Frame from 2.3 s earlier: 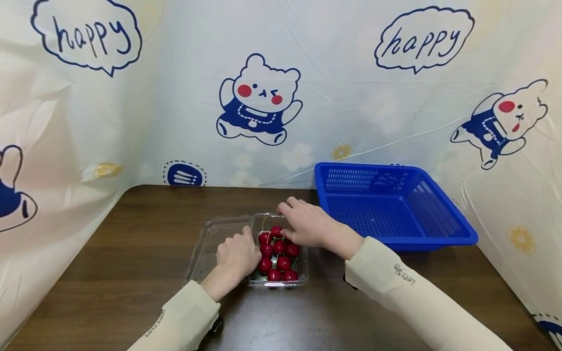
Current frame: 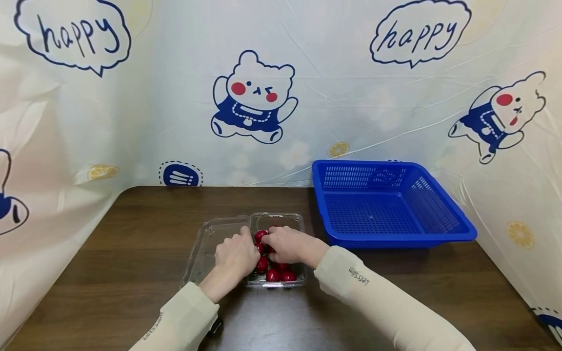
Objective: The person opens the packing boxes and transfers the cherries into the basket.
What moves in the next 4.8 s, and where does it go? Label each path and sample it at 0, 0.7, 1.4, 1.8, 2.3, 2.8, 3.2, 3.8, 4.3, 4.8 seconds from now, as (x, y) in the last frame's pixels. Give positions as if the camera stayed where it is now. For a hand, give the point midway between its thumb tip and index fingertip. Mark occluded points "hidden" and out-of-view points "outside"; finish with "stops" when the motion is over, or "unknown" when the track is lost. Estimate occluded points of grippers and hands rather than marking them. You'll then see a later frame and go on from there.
red cherry with stem: hidden hidden hidden (275, 250) (274, 249) (275, 237) (278, 227) (289, 205) (300, 193) (320, 185)
right hand: (260, 252) (259, 252) (262, 251) (263, 247) (261, 249) (266, 237) (266, 228) (275, 207) (287, 196) (306, 190)

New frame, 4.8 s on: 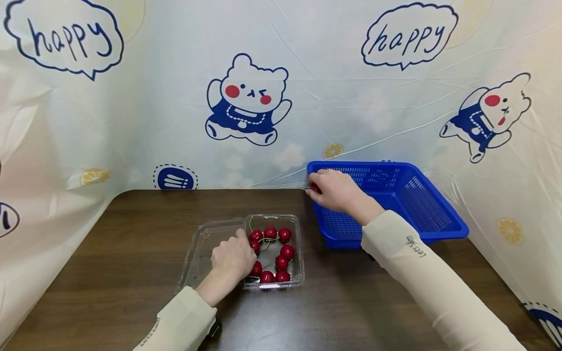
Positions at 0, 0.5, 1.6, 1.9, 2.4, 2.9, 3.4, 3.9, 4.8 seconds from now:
red cherry with stem: (314, 186) (331, 183) (360, 187) (366, 192) (366, 203) (365, 206) (360, 220) stops
right hand: (301, 191) (317, 190) (348, 193) (354, 198) (355, 208) (355, 211) (355, 211) (359, 209) (346, 197)

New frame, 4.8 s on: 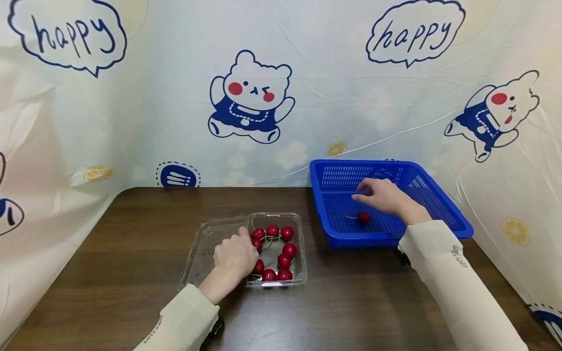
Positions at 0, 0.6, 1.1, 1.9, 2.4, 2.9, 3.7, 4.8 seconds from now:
right hand: (349, 195) (330, 188) (311, 188) (279, 207) (266, 227) (265, 246) (270, 261) (265, 261)

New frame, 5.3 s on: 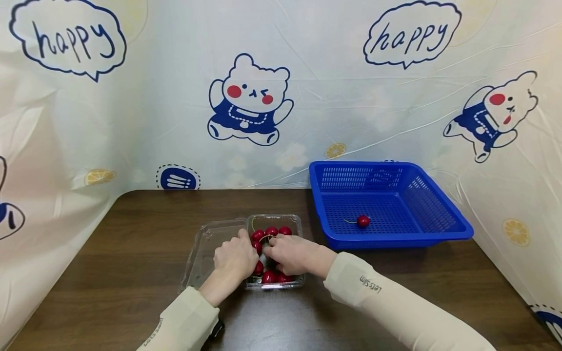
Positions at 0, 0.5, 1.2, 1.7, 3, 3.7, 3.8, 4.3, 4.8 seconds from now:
red cherry with stem: (280, 263) (281, 260) (280, 249) (282, 233) (321, 191) (350, 191) (353, 192) (364, 202) (373, 206)
right hand: (266, 263) (265, 257) (268, 251) (271, 237) (308, 196) (338, 197) (342, 197) (355, 209) (363, 211)

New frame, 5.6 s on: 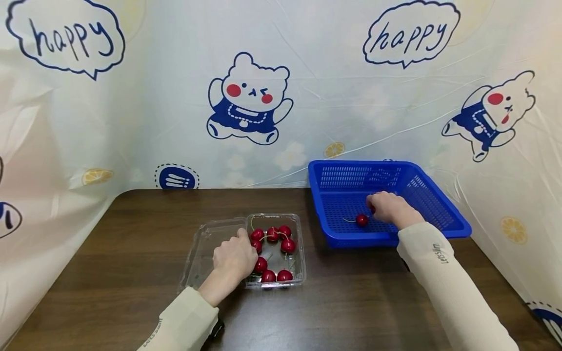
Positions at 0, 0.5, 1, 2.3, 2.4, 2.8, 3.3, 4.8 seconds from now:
red cherry with stem: (373, 208) hidden hidden hidden hidden hidden (412, 214) (412, 214)
right hand: (363, 214) (362, 214) (362, 212) (340, 189) (334, 186) (318, 185) (301, 188) (274, 236)

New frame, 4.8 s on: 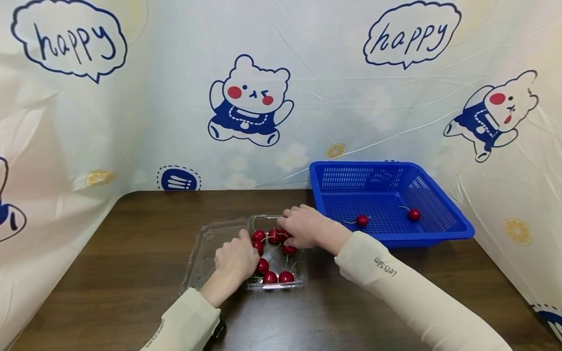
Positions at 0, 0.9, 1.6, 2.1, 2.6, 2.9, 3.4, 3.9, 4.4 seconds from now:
right hand: (275, 238) (273, 250) (271, 254) (269, 252) (269, 250) (269, 247) (270, 239) (272, 233) (277, 226)

